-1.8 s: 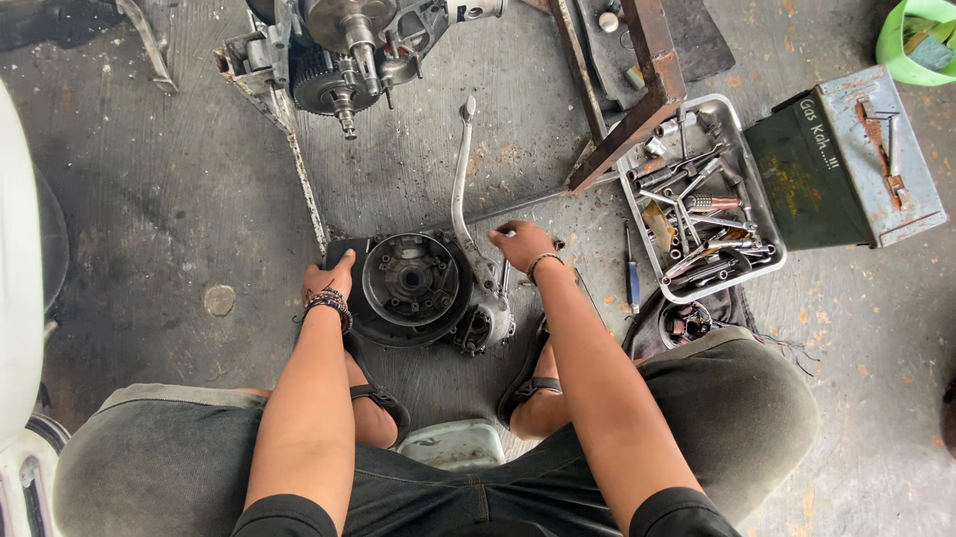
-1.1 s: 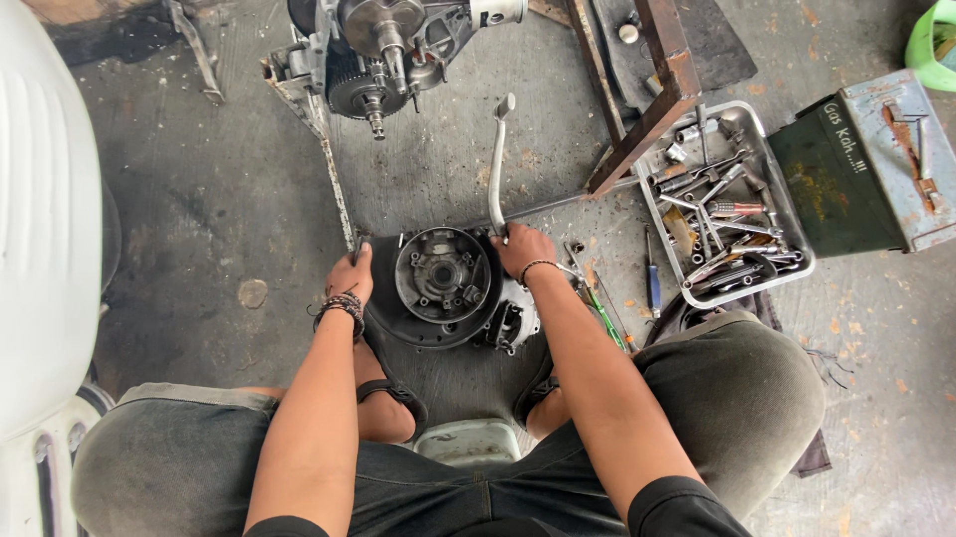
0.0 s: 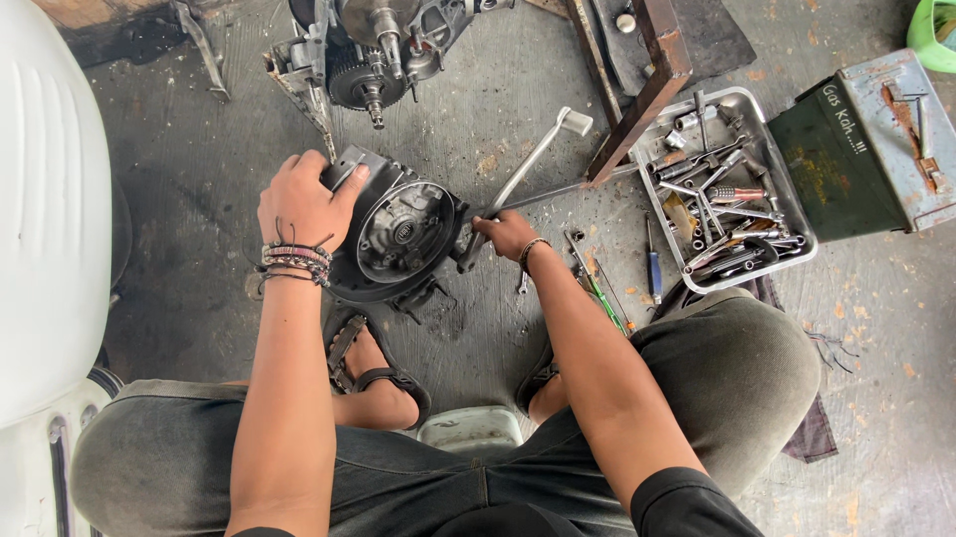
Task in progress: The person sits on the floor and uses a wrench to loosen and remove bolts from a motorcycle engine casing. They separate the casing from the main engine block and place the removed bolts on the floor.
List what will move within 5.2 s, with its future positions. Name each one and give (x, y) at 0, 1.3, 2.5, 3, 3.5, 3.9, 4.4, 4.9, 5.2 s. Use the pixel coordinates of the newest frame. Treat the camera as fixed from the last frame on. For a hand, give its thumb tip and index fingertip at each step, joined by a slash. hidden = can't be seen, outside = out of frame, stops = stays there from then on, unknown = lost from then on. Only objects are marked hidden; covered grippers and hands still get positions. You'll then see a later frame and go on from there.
engine casing half with kickstart lever: (396, 234) (424, 232) (432, 224) (438, 231) (444, 252) (428, 265) (401, 285) (433, 317) (444, 308)
left hand: (361, 169)/(328, 182) (429, 207)/(402, 186) (416, 241)/(407, 204) (427, 245)/(424, 210) (431, 268)/(425, 224) (428, 293)/(406, 247) (392, 271)/(381, 288) (403, 279)/(388, 297) (401, 273)/(366, 281)
right hand: (472, 223)/(478, 230) (491, 223)/(492, 241) (507, 287)/(513, 291) (495, 293)/(508, 294) (479, 287)/(508, 270) (480, 286)/(503, 277) (480, 288)/(503, 279) (499, 278)/(514, 276) (508, 263)/(515, 260)

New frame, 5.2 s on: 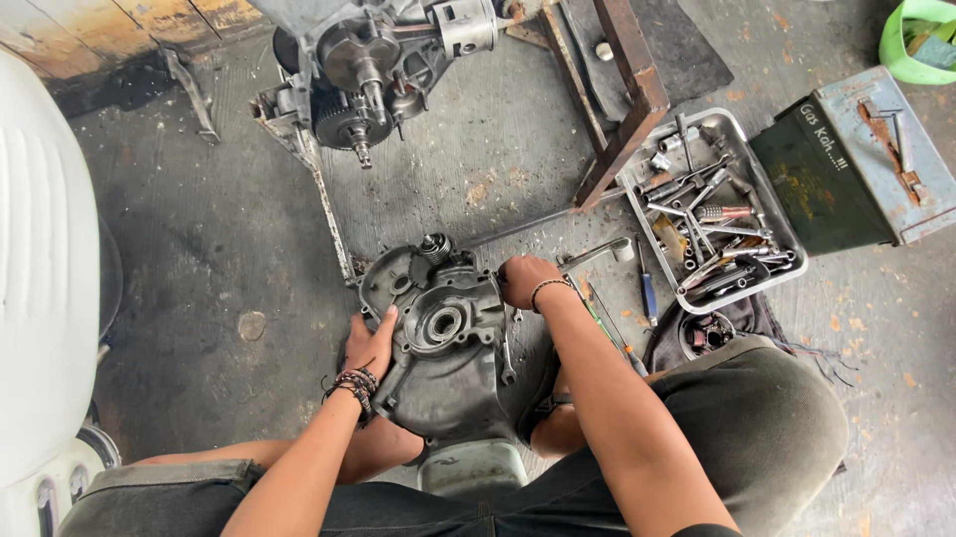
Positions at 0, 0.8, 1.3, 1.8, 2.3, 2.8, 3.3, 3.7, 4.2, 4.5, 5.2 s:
engine casing half with kickstart lever: (441, 340) (444, 281) (452, 283) (453, 279) (443, 279) (437, 284) (437, 289) (440, 293) (441, 295) (438, 289) (435, 289)
left hand: (395, 308)/(361, 316) (420, 303)/(370, 313) (428, 300)/(389, 293) (421, 285)/(395, 294) (394, 292)/(375, 292) (384, 301)/(373, 311) (387, 306)/(380, 312) (387, 307)/(381, 312) (388, 310)/(383, 316) (388, 303)/(382, 312) (387, 303)/(380, 308)
right hand: (502, 292)/(509, 288) (487, 218)/(480, 216) (488, 225)/(482, 218) (492, 213)/(485, 202) (484, 216)/(474, 204) (465, 213)/(457, 216) (467, 215)/(461, 220) (472, 222)/(467, 227) (474, 224)/(471, 229) (467, 212)/(466, 213) (433, 244)/(470, 233)

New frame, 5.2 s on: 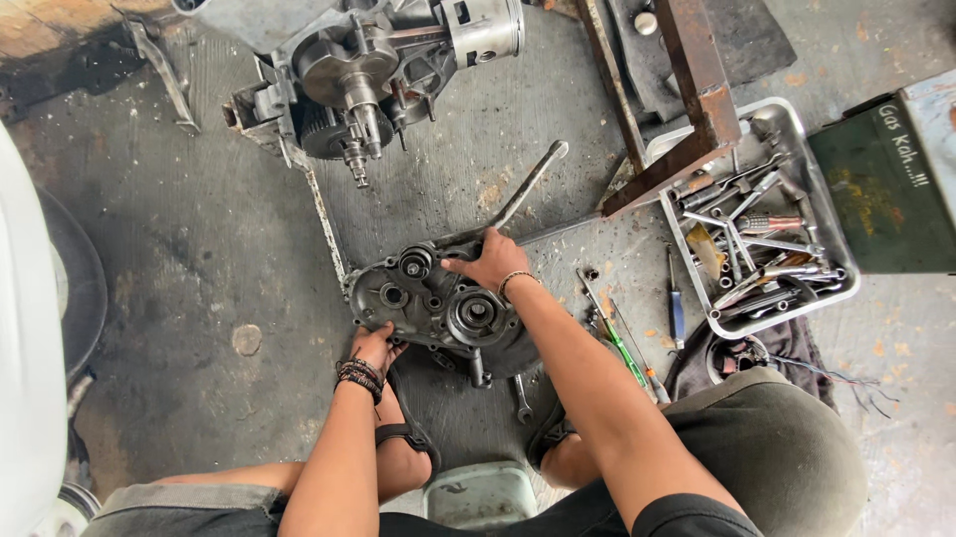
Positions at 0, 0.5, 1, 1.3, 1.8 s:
engine casing half with kickstart lever: (444, 306) (474, 307) (491, 297) (499, 288) (495, 297)
left hand: (392, 317)/(385, 319) (424, 322)/(414, 323) (453, 337)/(432, 293) (468, 331)/(447, 300) (472, 343)/(446, 313)
right hand: (442, 266)/(484, 248) (473, 289)/(510, 253) (495, 298)/(507, 244) (504, 301)/(504, 245) (507, 308)/(503, 260)

